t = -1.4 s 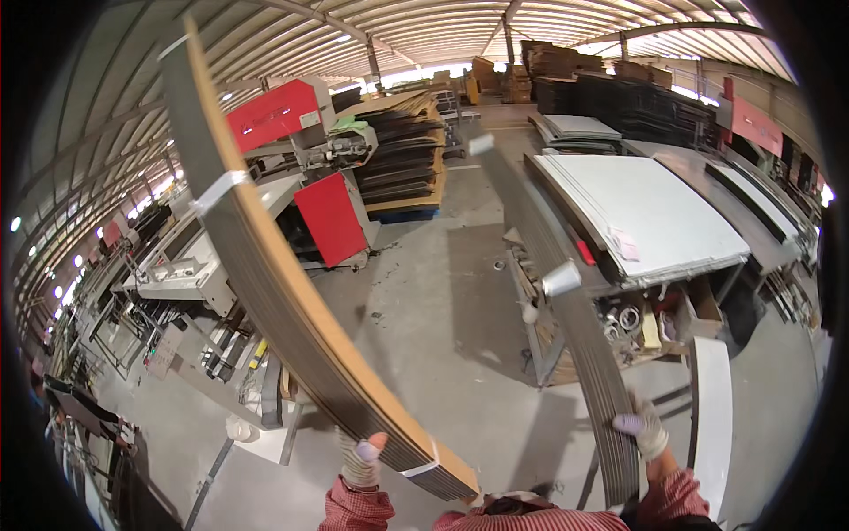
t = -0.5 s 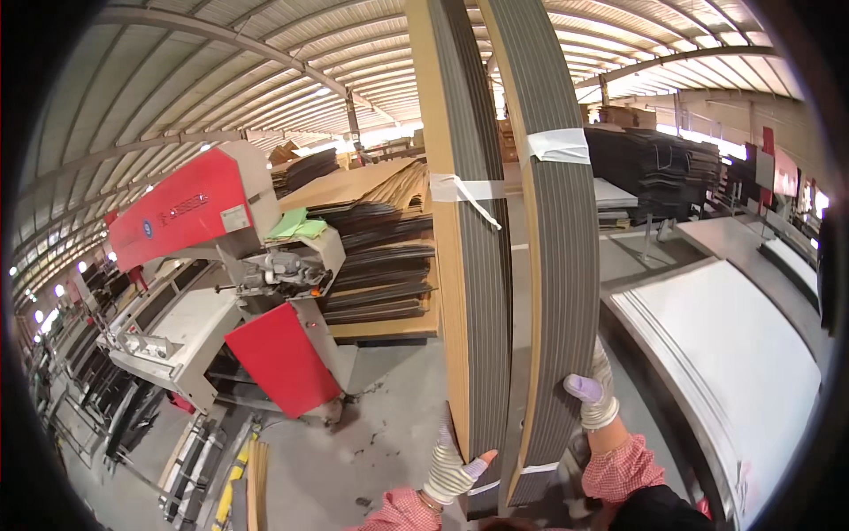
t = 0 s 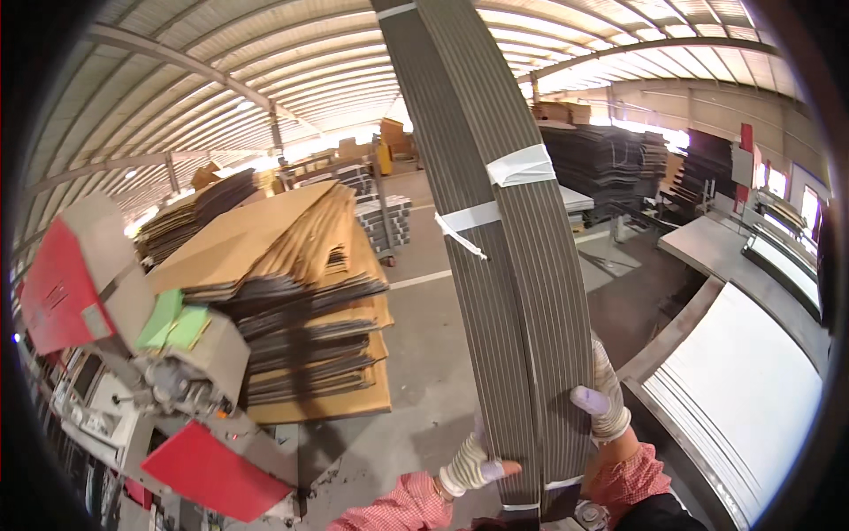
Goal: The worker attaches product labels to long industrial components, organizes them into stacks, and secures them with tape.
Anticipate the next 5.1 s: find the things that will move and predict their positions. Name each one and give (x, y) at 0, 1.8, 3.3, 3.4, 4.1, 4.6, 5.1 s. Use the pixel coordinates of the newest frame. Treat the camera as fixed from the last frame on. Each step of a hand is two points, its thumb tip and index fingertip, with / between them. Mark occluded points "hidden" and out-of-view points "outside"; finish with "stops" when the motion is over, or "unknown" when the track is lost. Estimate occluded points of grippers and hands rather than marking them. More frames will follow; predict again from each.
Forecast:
taped bundle of dark strips with tan side: (480, 272) (449, 170) hidden hidden hidden hidden hidden
taped bundle of dark strips with tan side: (541, 252) (460, 167) hidden hidden hidden hidden hidden
left hand: (517, 459)/(505, 408) (459, 175)/(450, 169) (419, 217)/(420, 223) (425, 220)/(427, 226) (450, 260)/(451, 269) (512, 288)/(517, 292) (544, 460)/(545, 470)
right hand: (579, 395)/(574, 338) (477, 179)/(471, 185) (388, 216)/(387, 218) (389, 217)/(389, 219) (397, 248)/(393, 250) (451, 192)/(456, 187) (477, 279)/(490, 275)

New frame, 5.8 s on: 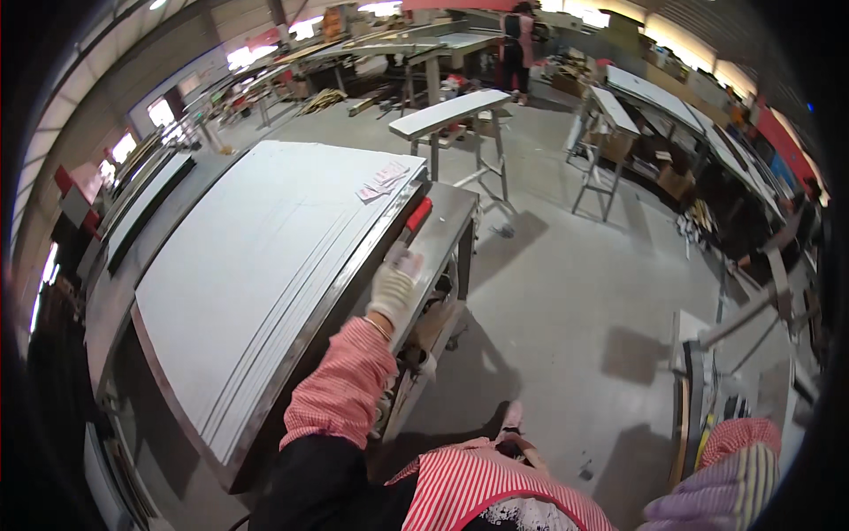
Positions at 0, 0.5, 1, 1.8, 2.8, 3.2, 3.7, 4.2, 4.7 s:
stack of pink paper labels: (383, 182) (383, 182) (383, 182) (409, 149) (414, 142) (412, 147) (406, 143) (400, 148) (390, 142)
pink product label: hidden hidden hidden hidden hidden (401, 139) (381, 163) stops
left hand: (419, 261)/(414, 253) (385, 179)/(349, 193) (384, 191)/(356, 202) (402, 146)/(390, 155) (405, 142)/(406, 154) (400, 143)/(400, 154) (380, 170)/(373, 172) (369, 156)/(369, 168) (365, 135)/(366, 146)
right hand: outside/(585, 524) (515, 174)/(509, 176) (477, 150)/(478, 158) (406, 132)/(393, 143) (409, 125)/(406, 136) (410, 130)/(405, 142) (405, 130)/(401, 140) (398, 134)/(394, 144) (385, 130)/(382, 138)

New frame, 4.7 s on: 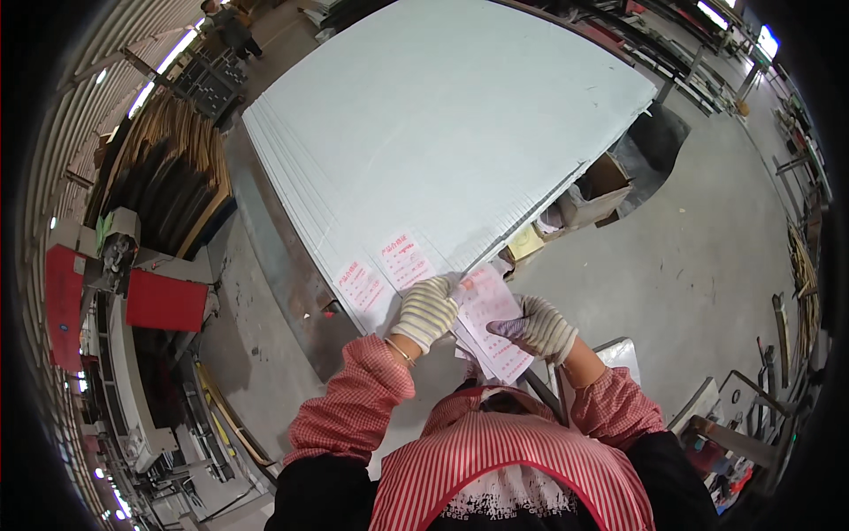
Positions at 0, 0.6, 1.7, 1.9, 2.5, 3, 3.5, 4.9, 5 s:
stack of pink paper labels: (492, 332) (509, 303) (542, 259) (555, 230) (593, 199) (615, 192) (599, 161) (625, 180) (628, 181)
pink product label: (483, 295) (438, 218) stops
pink product label: hidden (508, 275) (471, 172) stops
pink product label: hidden hidden (539, 220) (553, 199) (508, 138) stops
pink product label: hidden hidden hidden hidden (608, 110) (570, 108) hidden (583, 61) (583, 61)
left hand: (466, 273)/(456, 274) (493, 263)/(482, 254) (533, 209)/(524, 205) (543, 185)/(530, 187) (575, 158)/(559, 160) (536, 129)/(524, 131) (569, 140)/(569, 134) (602, 135)/(583, 138) (590, 117)/(572, 123)
right hand: (491, 327)/(490, 315) (509, 284)/(506, 281) (543, 224)/(543, 227) (561, 205)/(559, 207) (595, 167)/(593, 174) (623, 166)/(615, 168) (610, 138)/(602, 135) (637, 157)/(632, 162) (636, 157)/(631, 162)

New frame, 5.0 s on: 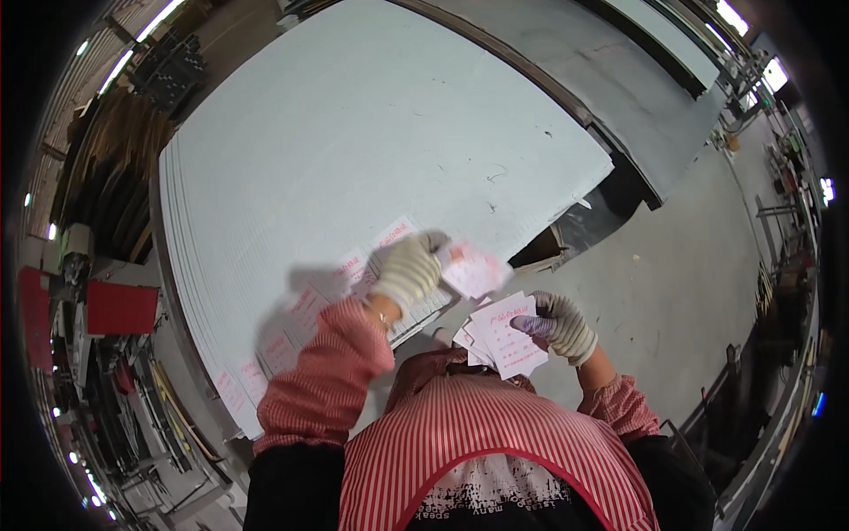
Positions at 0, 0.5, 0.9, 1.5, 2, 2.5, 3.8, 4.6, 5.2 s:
stack of pink paper labels: (505, 335) (516, 332) (513, 346) (533, 362) (550, 333) (554, 332) (553, 373) hidden hidden
pink product label: (474, 269) (548, 134) stops
pink product label: hidden (512, 311) (511, 309) (529, 311) (493, 201) (579, 117) stops
pink product label: hidden hidden hidden hidden hidden (543, 253) (594, 96) stops
white-topped metal trestle stool: hidden hidden hidden hidden hidden hidden (618, 463) (584, 504) outside
left hand: (466, 252)/(448, 243) (498, 304)/(490, 286) (486, 295)/(480, 289) (506, 308)/(493, 284) (487, 197)/(461, 154) (517, 221)/(511, 213) (555, 361)/(553, 349) (466, 359)/(462, 369) (490, 468)/(493, 465)
right hand: (516, 322)/(514, 317) (516, 313)/(512, 308) (515, 346)/(506, 325) (533, 348)/(522, 322) (551, 335)/(541, 314) (562, 317)/(550, 293) (595, 387)/(602, 376) (558, 460)/(583, 461) (531, 495)/(535, 491)

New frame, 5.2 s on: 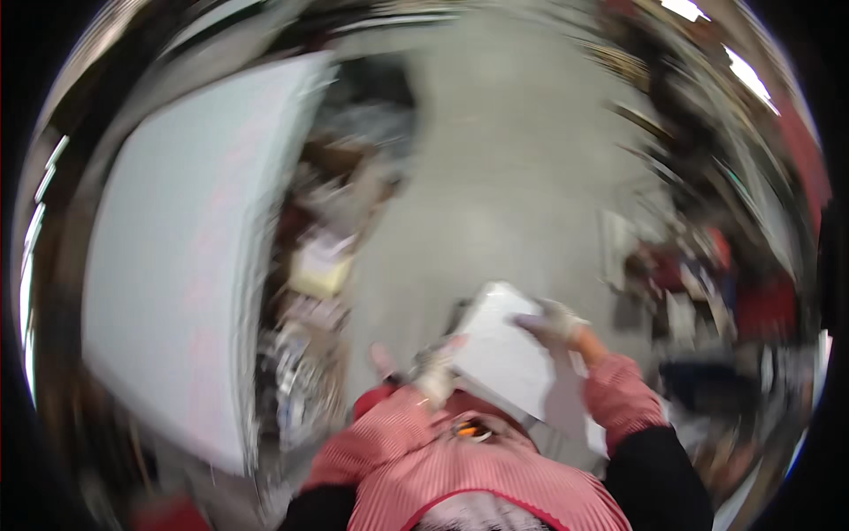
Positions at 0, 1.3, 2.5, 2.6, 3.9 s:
pink product label: hidden (201, 489) (237, 474) stops
white-topped metal trestle stool: (537, 369) (382, 524) stops
bundle of long white strips: hidden (162, 445) (174, 437) (175, 435) (183, 457)
left hand: (451, 339)/(461, 339) (225, 447)/(229, 460) (261, 445)/(258, 461) (262, 445)/(259, 461) (262, 466)/(255, 474)
right hand: (513, 323)/(521, 321) (237, 445)/(234, 418) (300, 429)/(295, 422) (302, 426)/(297, 419) (282, 470)/(276, 445)

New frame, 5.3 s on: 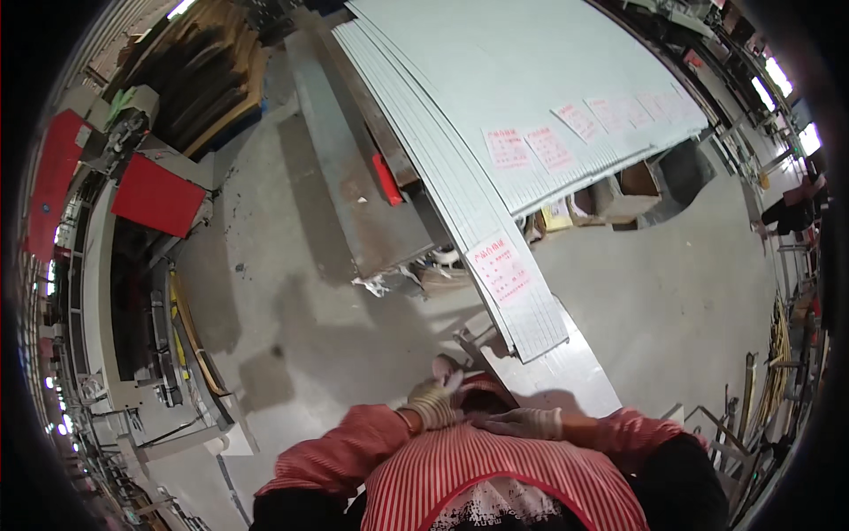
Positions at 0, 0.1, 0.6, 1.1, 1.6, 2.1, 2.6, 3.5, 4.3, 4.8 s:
pink product label: (500, 268) (500, 268) (500, 268) (500, 268) (500, 268) (500, 268) (490, 254) (489, 270) hidden hidden
bundle of long white strips: (458, 192) (458, 192) (458, 192) (458, 192) (458, 192) (458, 192) (438, 171) (438, 183) (482, 242) (479, 239)
roll of white tape: hidden hidden hidden (447, 357) (480, 338) (498, 304) (509, 280) hidden hidden hidden
left hand: (467, 405)/(458, 371) (459, 398)/(454, 381) (441, 378)/(439, 364) (417, 358)/(422, 323) (456, 346)/(454, 341) (482, 297)/(491, 299) (498, 272)/(492, 268) (498, 283)/(450, 265) (486, 287)/(477, 287) (496, 289)/(483, 279)
right hand: (492, 434)/(474, 423) (472, 426)/(461, 416) (451, 403)/(445, 400) (446, 399)/(447, 378) (478, 377)/(474, 351) (520, 275)/(516, 273) (493, 326)/(508, 269) (525, 281)/(527, 264) (514, 279)/(516, 269) (513, 278)/(519, 267)

